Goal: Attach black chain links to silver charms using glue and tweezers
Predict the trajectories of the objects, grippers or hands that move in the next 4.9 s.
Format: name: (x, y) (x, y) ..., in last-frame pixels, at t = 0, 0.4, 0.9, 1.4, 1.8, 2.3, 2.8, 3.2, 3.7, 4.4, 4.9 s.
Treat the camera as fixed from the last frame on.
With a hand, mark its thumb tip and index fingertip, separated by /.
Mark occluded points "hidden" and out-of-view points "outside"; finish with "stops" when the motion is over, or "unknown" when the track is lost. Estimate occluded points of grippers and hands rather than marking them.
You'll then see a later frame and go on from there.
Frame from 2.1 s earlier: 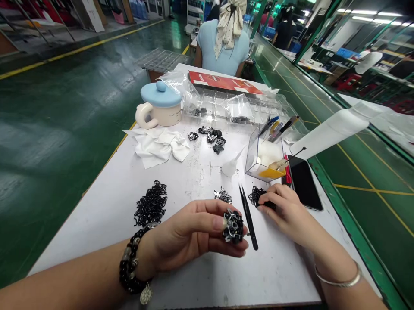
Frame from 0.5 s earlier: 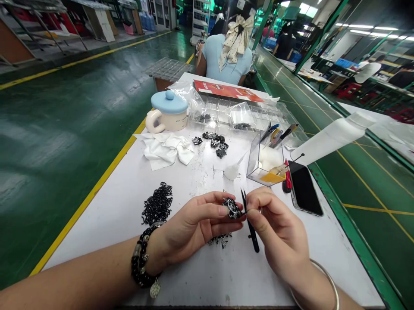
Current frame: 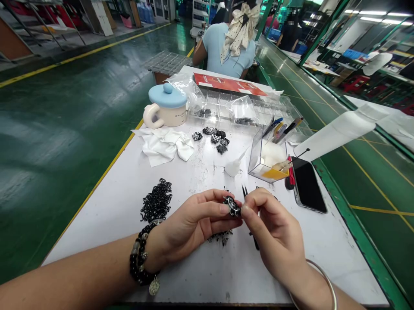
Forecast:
black and silver flower charm: (232, 207) (232, 206) (233, 208) (235, 211) (236, 212) (234, 210) (237, 213) (241, 216) (237, 221) (234, 217) (235, 214)
left hand: (234, 211)/(234, 200) (233, 211)/(236, 200) (234, 211)/(239, 201) (235, 213)/(239, 204) (236, 215)/(239, 204) (235, 211)/(239, 203) (235, 214)/(241, 204) (228, 227)/(244, 199) (226, 222)/(247, 217) (226, 220)/(234, 218) (228, 223)/(236, 217)
right hand: (246, 209)/(246, 217) (246, 215)/(245, 217) (248, 221)/(244, 214) (249, 223)/(246, 216) (250, 217)/(248, 216) (253, 222)/(244, 215) (242, 226)/(237, 199) (245, 225)/(240, 208) (238, 229)/(234, 214) (230, 230)/(228, 211) (228, 227)/(224, 208)

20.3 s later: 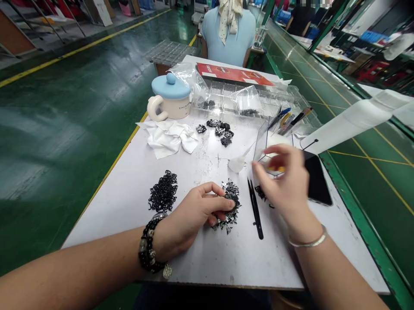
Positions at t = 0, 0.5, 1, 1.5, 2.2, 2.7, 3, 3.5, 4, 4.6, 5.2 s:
black and silver flower charm: (232, 202) (233, 205) (233, 206) (235, 206) (233, 205) (233, 205) (232, 203) (236, 207) (237, 209) stops
thin metal pick with black end: (303, 149) (312, 149) (305, 172) (282, 183) (312, 161) (331, 147) (301, 154) stops
left hand: (237, 203)/(225, 198) (238, 205)/(226, 199) (239, 208)/(226, 201) (239, 208)/(226, 201) (238, 205)/(225, 200) (238, 207)/(226, 203) (237, 204)/(225, 200) (240, 208)/(229, 202) (241, 209)/(231, 203) stops
right hand: (260, 163)/(272, 150) (314, 152)/(317, 139) (309, 167)/(338, 157) (299, 176)/(324, 169) unknown

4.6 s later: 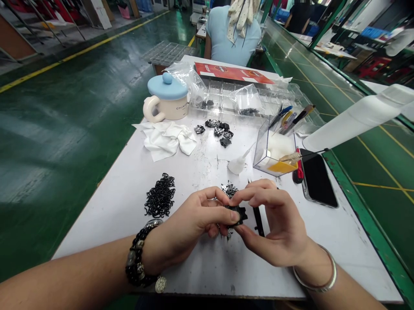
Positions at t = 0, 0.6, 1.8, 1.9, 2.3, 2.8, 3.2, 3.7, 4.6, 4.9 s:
left hand: (242, 216)/(230, 208) (243, 219)/(230, 211) (246, 225)/(231, 212) (244, 222)/(229, 212) (243, 221)/(229, 211) (245, 213)/(230, 208) (235, 217)/(227, 210) (236, 218)/(229, 209) (240, 216)/(237, 203) (232, 220)/(247, 209)
right hand: (241, 224)/(252, 209) (243, 226)/(264, 222) (244, 227)/(262, 218) (244, 227)/(263, 216) (243, 228)/(263, 214) (244, 223)/(267, 214) (241, 224)/(263, 213) (242, 222)/(260, 209) (246, 220)/(241, 200) (249, 216)/(245, 203)

